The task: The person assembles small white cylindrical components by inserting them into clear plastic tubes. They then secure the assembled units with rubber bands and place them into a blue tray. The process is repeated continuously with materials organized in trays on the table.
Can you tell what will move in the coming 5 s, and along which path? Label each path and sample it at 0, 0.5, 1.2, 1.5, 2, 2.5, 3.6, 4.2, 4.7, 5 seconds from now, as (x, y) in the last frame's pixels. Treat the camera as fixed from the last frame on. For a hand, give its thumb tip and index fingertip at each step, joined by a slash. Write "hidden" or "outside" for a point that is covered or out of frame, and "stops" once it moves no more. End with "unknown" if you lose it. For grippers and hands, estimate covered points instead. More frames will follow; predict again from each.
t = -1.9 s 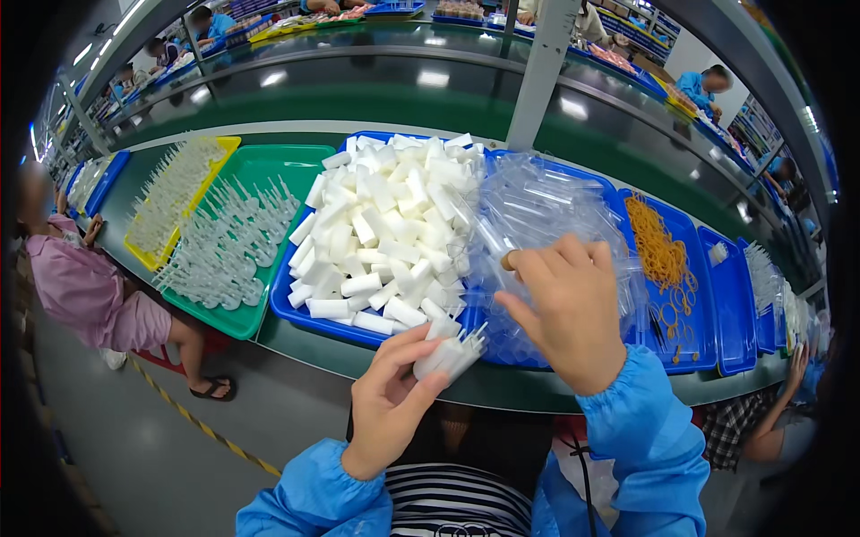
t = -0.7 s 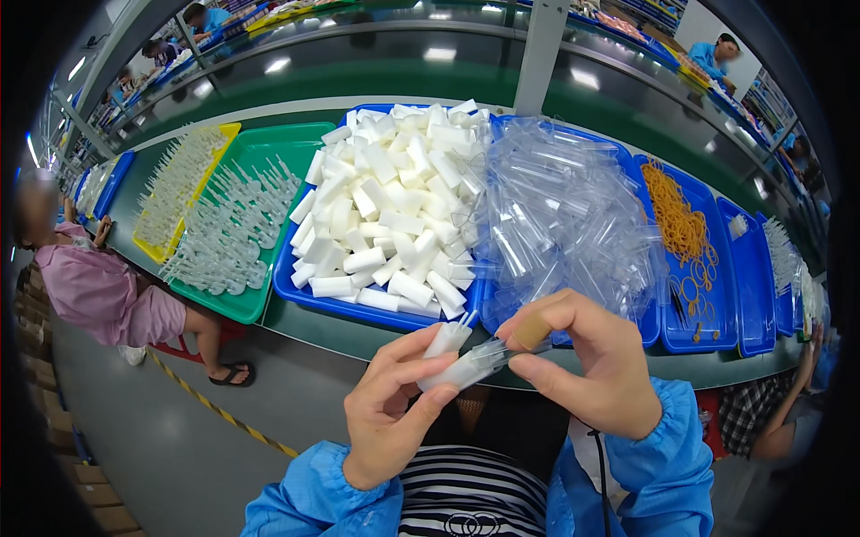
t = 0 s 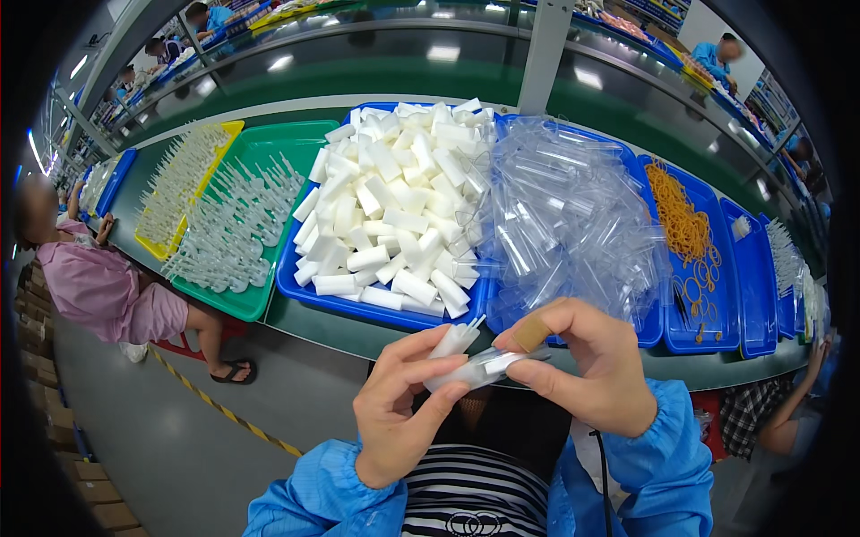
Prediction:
white foam bundle on pronged holder: (462, 362) (466, 366) (491, 403) (501, 395) (498, 362) (497, 383) (571, 372) (543, 377) (527, 381) (529, 380)
clear plastic tube: (504, 362) (507, 370) (525, 411) (536, 405) (518, 366) hidden hidden hidden hidden hidden
clear plastic tube: hidden hidden hidden hidden hidden hidden (641, 245) (595, 359) (572, 378) (574, 381)
left hand: (464, 388)/(459, 356) (467, 386)/(462, 358) (484, 420)/(482, 399) (492, 413)/(494, 388) (478, 394)/(493, 359) (481, 407)/(467, 345) (557, 403)/(566, 364) (538, 407)/(544, 375) (525, 403)/(527, 376) (528, 399)/(532, 378)
right hand: (517, 369)/(515, 340) (521, 376)/(518, 347) (536, 416)/(555, 391) (547, 415)/(566, 393) (522, 397)/(550, 330) (493, 404)/(498, 342) (650, 260)/(653, 228) (575, 376)/(594, 327) (553, 381)/(583, 352) (555, 386)/(582, 358)

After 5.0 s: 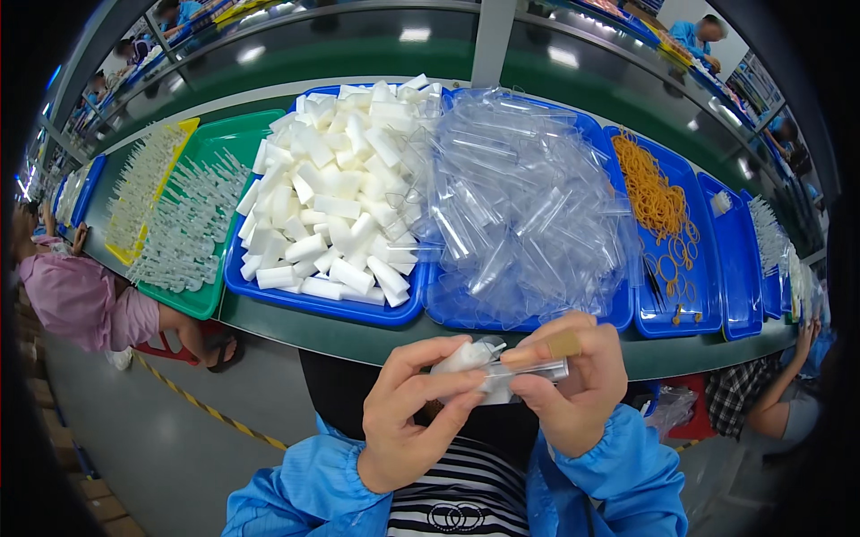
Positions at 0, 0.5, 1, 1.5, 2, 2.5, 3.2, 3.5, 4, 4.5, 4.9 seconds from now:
white foam bundle on pronged holder: (476, 372) (475, 373) (474, 368) (490, 375) (493, 396) (493, 370) (488, 375) (485, 374) (482, 379) (475, 375) (495, 382)
clear plastic tube: (525, 375) (520, 381) (509, 369) (499, 383) hidden hidden hidden hidden hidden hidden hidden
clear plastic tube: hidden hidden hidden hidden hidden (579, 244) (572, 353) (539, 365) (514, 388) (507, 376) (503, 387)
left hand: (477, 393)/(478, 371) (480, 391)/(478, 368) (475, 395)/(478, 358) (493, 424)/(490, 359) (481, 419)/(484, 373) (478, 401)/(483, 359) (481, 406)/(489, 372) (476, 404)/(483, 370) (477, 400)/(479, 379) (477, 400)/(479, 366) (490, 426)/(492, 371)
right hand: (503, 379)/(534, 349) (497, 386)/(525, 360) (491, 383)/(517, 334) (487, 401)/(516, 338) (489, 421)/(510, 367) (594, 269)/(602, 244) (554, 369)/(566, 322) (525, 379)/(534, 339) (497, 406)/(524, 388) (491, 391)/(507, 348) (484, 412)/(518, 340)

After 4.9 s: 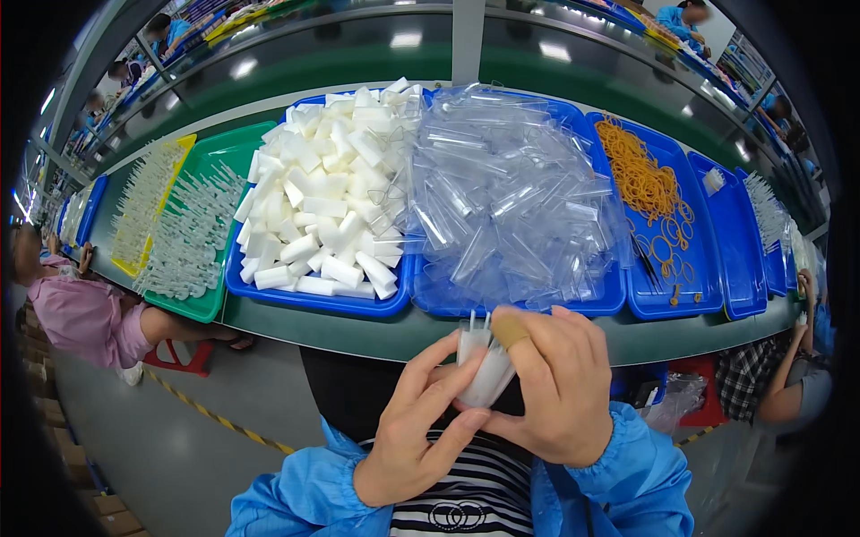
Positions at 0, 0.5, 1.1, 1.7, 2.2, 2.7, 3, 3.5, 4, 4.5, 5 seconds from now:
white foam bundle on pronged holder: (482, 368) (495, 397) (585, 374) (575, 373) (470, 405) (475, 420) (382, 361) (482, 443) (506, 440) (522, 463) (522, 431)
orange rubber band: hidden hidden hidden (672, 229) (573, 374) (543, 375) (523, 375) (538, 387) (548, 396) (559, 405) (548, 383)
left hand: (481, 414)/(479, 357) (474, 392)/(491, 374) (540, 422)/(549, 391) (546, 421)/(538, 396) (553, 382)/(534, 355) (542, 420)/(542, 387) (501, 341)/(490, 314) (559, 409)/(540, 326) (575, 412)/(559, 301) (542, 472)/(553, 377) (540, 452)/(534, 360)
right hand: (474, 399)/(499, 324) (475, 426)/(483, 354) (513, 431)/(523, 357) (678, 228)/(683, 222) (579, 390)/(591, 345) (508, 433)/(513, 342) (696, 405)/(626, 412) (567, 454)/(588, 297) (517, 423)/(549, 380) (542, 453)/(584, 345) (539, 437)/(562, 339)

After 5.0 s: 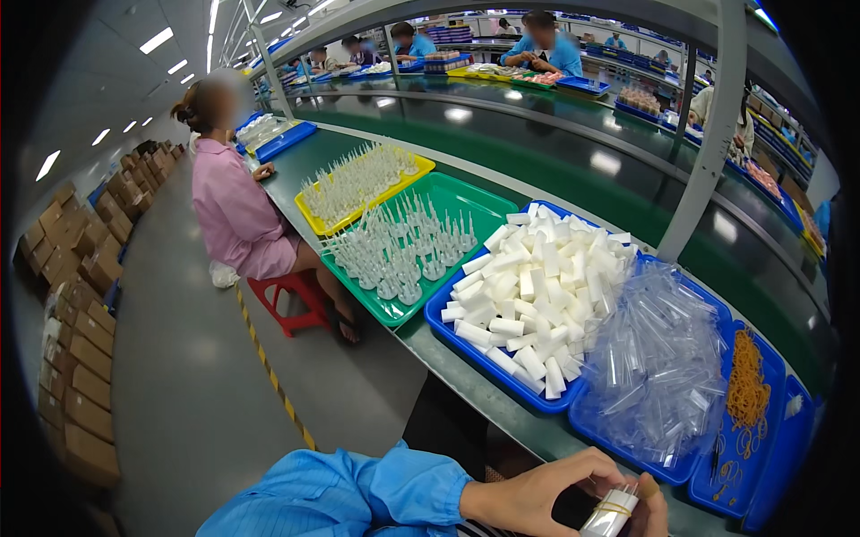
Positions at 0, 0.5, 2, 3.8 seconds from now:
white foam bundle on pronged holder: (611, 514) (619, 497) (629, 498) (782, 397)
orange rubber band: (614, 507) (599, 509) (583, 508) hidden
left hand: outside/(622, 485) outside/(612, 470) (569, 521)/(585, 496) (416, 299)/(422, 284)
right hand: outside/(637, 484) (569, 533)/(632, 478) (598, 514)/(615, 477) unknown

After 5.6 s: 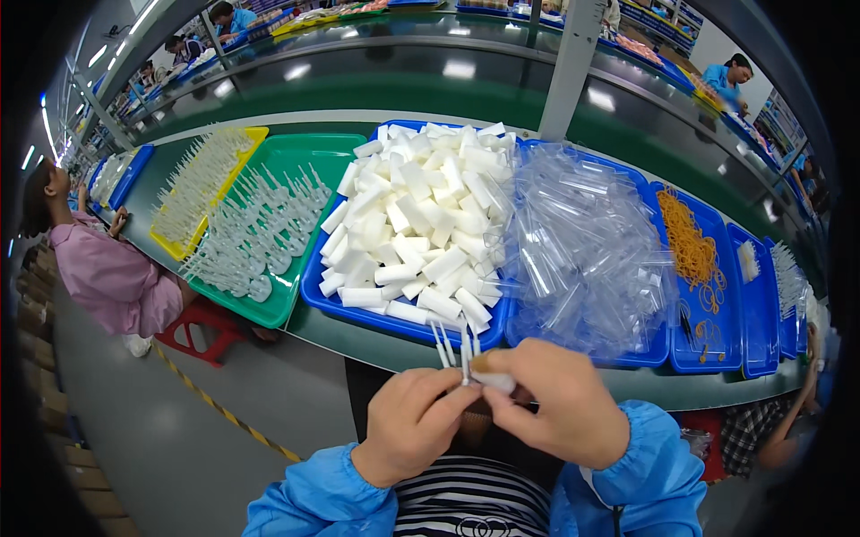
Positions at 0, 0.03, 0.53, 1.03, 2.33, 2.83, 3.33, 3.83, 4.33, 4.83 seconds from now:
clear plastic pronged holder: (458, 360) (461, 361) (465, 364) (463, 394) (427, 355) (446, 363) (455, 378) (432, 349) (439, 374) (424, 370)
white foam piece: (493, 380) (493, 389) (505, 379) (486, 384) hidden (466, 358) hidden hidden hidden hidden
white foam piece: hidden hidden hidden hidden (430, 362) (493, 332) (478, 356) (443, 344) (454, 377) (439, 366)
left hand: (459, 399)/(470, 386) (461, 398)/(472, 388) (462, 404)/(478, 391) (458, 420)/(450, 402) (436, 381)/(435, 370) (442, 396)/(459, 390) (443, 410)/(471, 404) (435, 390)/(440, 389) (432, 419)/(435, 415) (424, 401)/(411, 393)
right hand: (495, 394)/(485, 363) (493, 397)/(482, 368) (504, 378)/(504, 345) (500, 385)/(491, 359) (428, 381)/(423, 342) (500, 330)/(495, 297) (496, 358)/(485, 331) (477, 357)/(465, 341) (470, 358)/(455, 338) (474, 338)/(464, 311)

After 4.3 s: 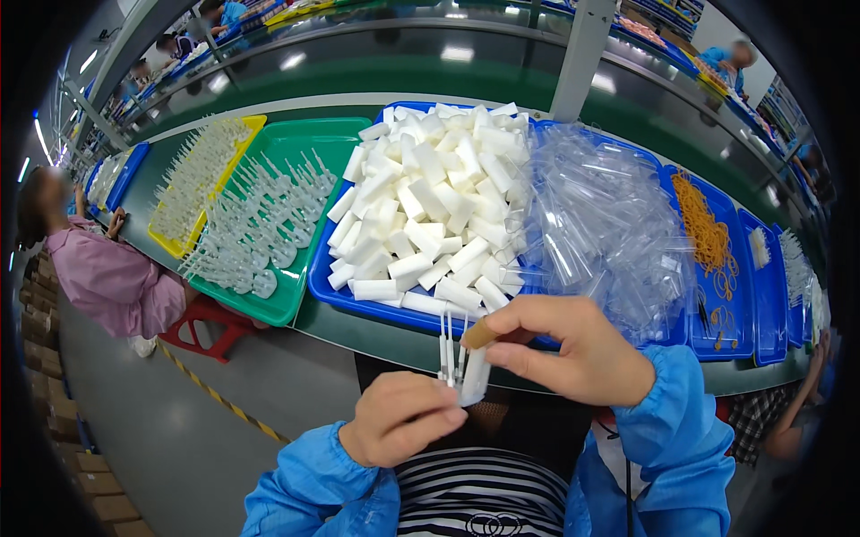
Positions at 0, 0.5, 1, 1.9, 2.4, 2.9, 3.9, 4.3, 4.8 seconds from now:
clear plastic pronged holder: (458, 369) (442, 366) (415, 318) (461, 370) (449, 373) (417, 348) (456, 362) (453, 365) (398, 346)
white foam piece: (476, 373) (458, 361) (425, 315) hidden hidden hidden hidden hidden hidden
white foam piece: hidden hidden hidden (491, 336) (463, 355) (403, 336) (436, 344) hidden hidden
white foam piece: hidden hidden hidden hidden hidden hidden (482, 326) (464, 369) (404, 335)
left hand: (452, 416)/(456, 414) (442, 397)/(430, 392) (424, 352)/(424, 342) (442, 405)/(466, 404) (454, 407)/(435, 407) (417, 379)/(410, 372) (441, 392)/(465, 390) (452, 389)/(443, 389) (406, 373)/(390, 369)
right hand: (493, 354)/(476, 332) (496, 331)/(485, 303) (459, 308)/(453, 289) (502, 333)/(501, 298) (473, 395)/(452, 336) (436, 298)/(439, 263) (492, 323)/(498, 296) (469, 385)/(458, 354) (433, 300)/(419, 271)

